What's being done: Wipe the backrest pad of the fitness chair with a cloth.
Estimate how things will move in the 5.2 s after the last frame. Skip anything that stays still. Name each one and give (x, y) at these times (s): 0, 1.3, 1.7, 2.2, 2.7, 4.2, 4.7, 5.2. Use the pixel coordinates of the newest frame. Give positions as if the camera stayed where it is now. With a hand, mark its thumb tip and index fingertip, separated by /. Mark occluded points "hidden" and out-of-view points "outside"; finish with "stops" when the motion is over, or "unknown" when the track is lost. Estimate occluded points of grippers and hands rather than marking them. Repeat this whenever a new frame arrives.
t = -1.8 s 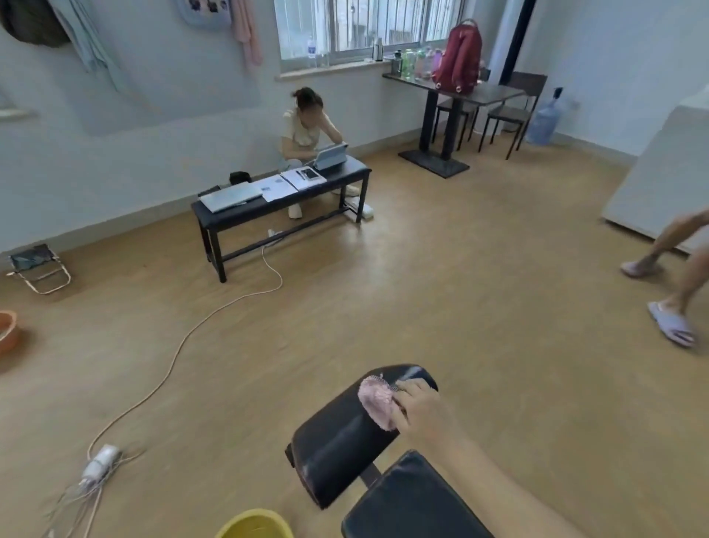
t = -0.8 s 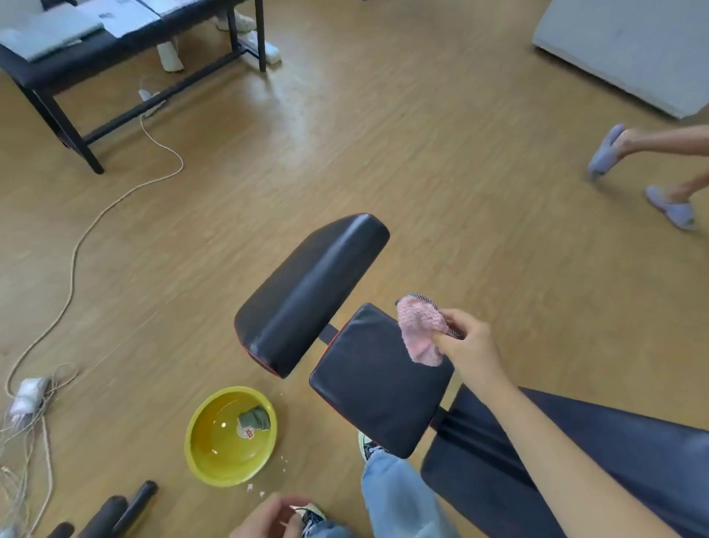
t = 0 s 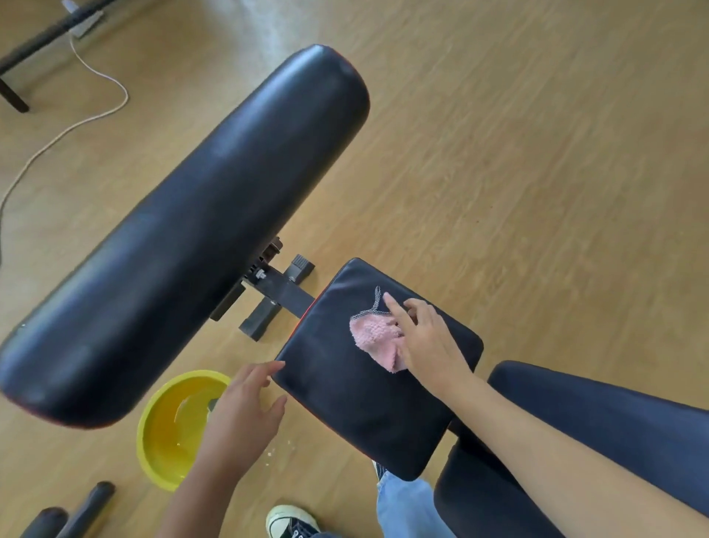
pink cleaning cloth: (380, 338) (303, 409) (339, 298) (394, 273) (395, 286) (405, 351) (373, 401) (388, 442)
left hand: (286, 394)/(285, 360) (256, 403)/(258, 374) (262, 392)/(262, 363) (280, 390)/(267, 346) (279, 392)/(276, 352) (278, 389)/(277, 356) (280, 397)/(278, 359) (286, 399)/(279, 358)
right hand: (406, 347)/(393, 302) (313, 427)/(300, 427) (355, 308)/(348, 309) (404, 283)/(395, 281) (408, 290)/(404, 292) (417, 349)/(419, 352) (376, 389)/(366, 386) (386, 414)/(375, 418)

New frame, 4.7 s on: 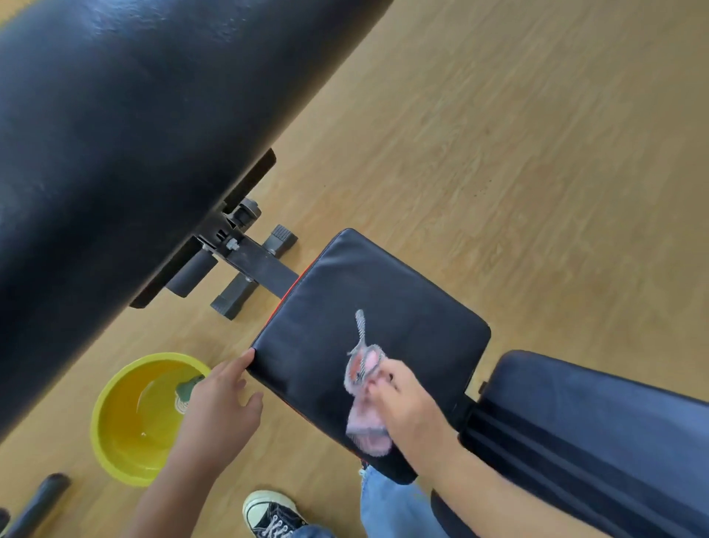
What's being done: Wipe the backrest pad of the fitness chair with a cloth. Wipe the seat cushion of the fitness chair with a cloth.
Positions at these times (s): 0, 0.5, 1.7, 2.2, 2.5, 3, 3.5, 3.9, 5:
pink cleaning cloth: (367, 399) (385, 449) (448, 341) (352, 450) (444, 346) (409, 466) (398, 491) (316, 445) (305, 306)
left hand: (256, 395)/(254, 348) (263, 397)/(254, 347) (271, 400)/(254, 347) (269, 398)/(254, 344) (268, 397)/(254, 343) (266, 398)/(251, 344) (264, 399)/(254, 345) (262, 403)/(245, 350) (271, 370)/(256, 346)
right hand: (371, 386)/(360, 382) (383, 415)/(369, 419) (458, 338)/(460, 342) (376, 436)/(372, 447) (458, 339)/(459, 342) (430, 440)/(431, 455) (437, 487)/(411, 488) (370, 452)/(367, 470) (309, 272)/(309, 285)

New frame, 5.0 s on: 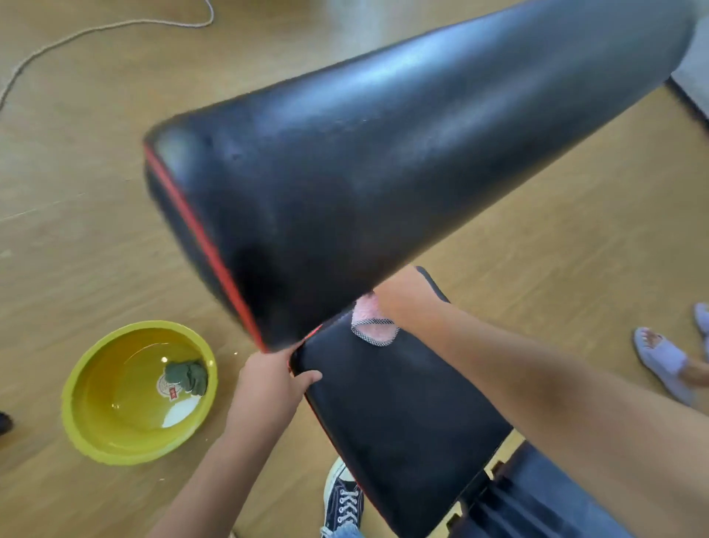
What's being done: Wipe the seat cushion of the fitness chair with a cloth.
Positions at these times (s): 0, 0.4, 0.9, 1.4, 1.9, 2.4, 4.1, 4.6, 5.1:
pink cleaning cloth: (373, 319) (385, 301) (472, 349) (497, 395) (485, 372) (485, 473) hidden hidden (336, 459)
left hand: (320, 369)/(310, 341) (317, 370)/(318, 345) (321, 367)/(315, 363) (336, 387)/(332, 375) (341, 386)/(315, 367) (333, 377)/(305, 352) unknown
right hand: (385, 289)/(388, 300) (389, 275)/(384, 276) (486, 334)/(499, 349) (513, 378)/(517, 396) (515, 376)/(503, 380) (480, 491)/(494, 492) unknown

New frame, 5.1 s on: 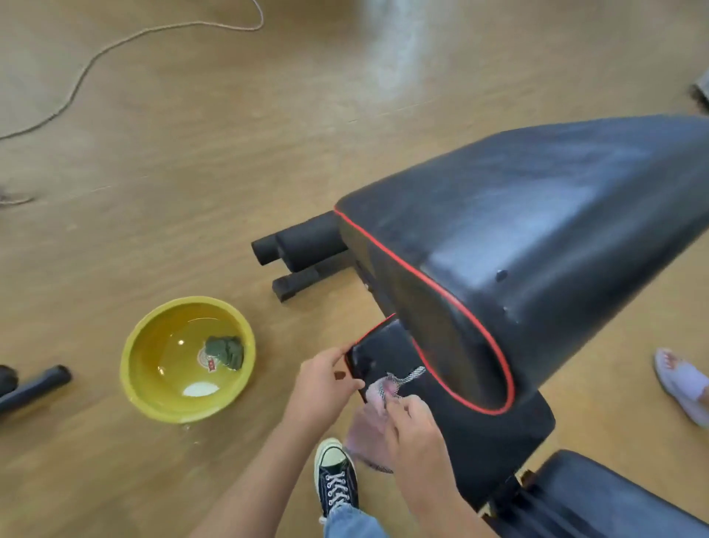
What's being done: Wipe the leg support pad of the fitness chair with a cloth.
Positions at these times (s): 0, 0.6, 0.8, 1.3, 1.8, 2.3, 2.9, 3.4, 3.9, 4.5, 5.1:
pink cleaning cloth: (374, 427) outside outside outside outside outside outside outside outside outside outside
left hand: (362, 383)/(361, 354) outside outside outside outside outside outside outside outside outside outside
right hand: (393, 415)/(380, 410) outside outside outside outside outside outside outside outside outside outside

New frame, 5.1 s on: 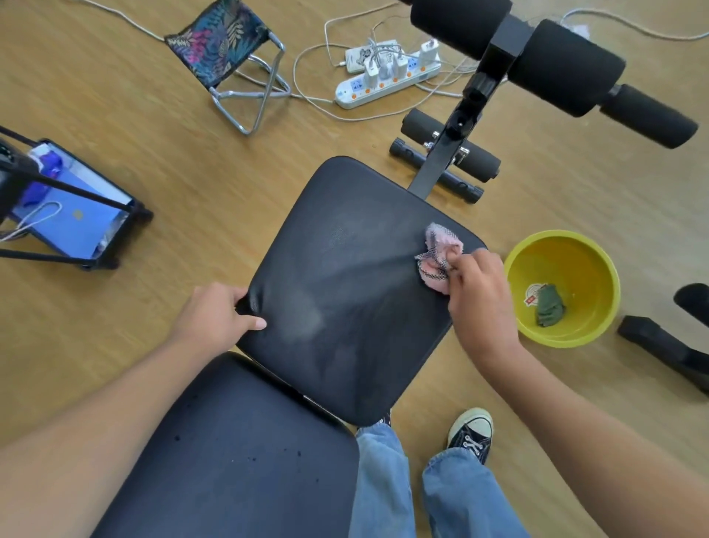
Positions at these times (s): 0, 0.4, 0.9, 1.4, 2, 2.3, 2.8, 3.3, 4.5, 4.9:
pink cleaning cloth: (440, 257) (400, 316) (287, 405) (199, 345) (261, 245) (391, 172) (392, 177) (421, 390) (390, 288) (356, 263)
left hand: (263, 317)/(260, 304) (263, 317)/(257, 307) (240, 321)/(253, 316) (171, 315)/(193, 304) (271, 309)/(257, 292) (266, 309)/(259, 305) (269, 307)/(273, 294) (273, 310)/(273, 299) stops
right hand: (456, 268)/(450, 275) (422, 321)/(417, 329) (305, 407)/(312, 414) (222, 347)/(210, 343) (261, 239)/(266, 224) (397, 167)/(390, 177) (401, 174)/(390, 181) (437, 372)/(433, 381) (413, 291)/(404, 291) (369, 267)/(360, 257)

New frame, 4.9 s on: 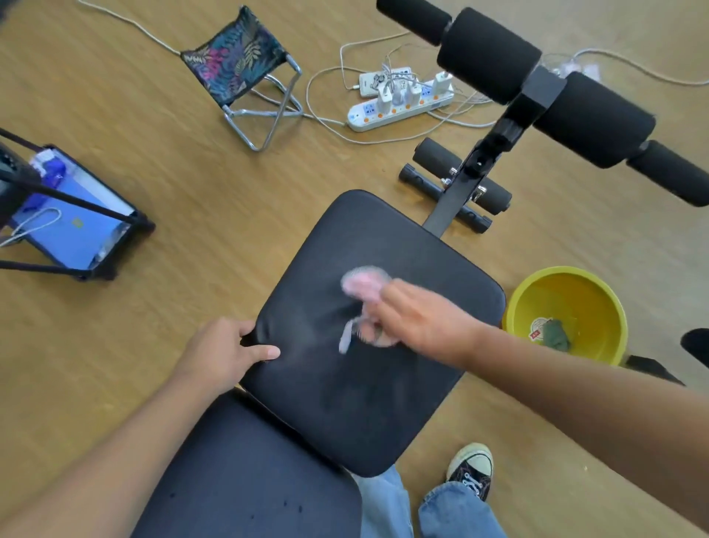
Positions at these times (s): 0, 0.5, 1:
pink cleaning cloth: (369, 303) (452, 279) (452, 308)
right hand: (383, 308)/(373, 296) (448, 290)/(445, 290) (438, 323)/(438, 319)

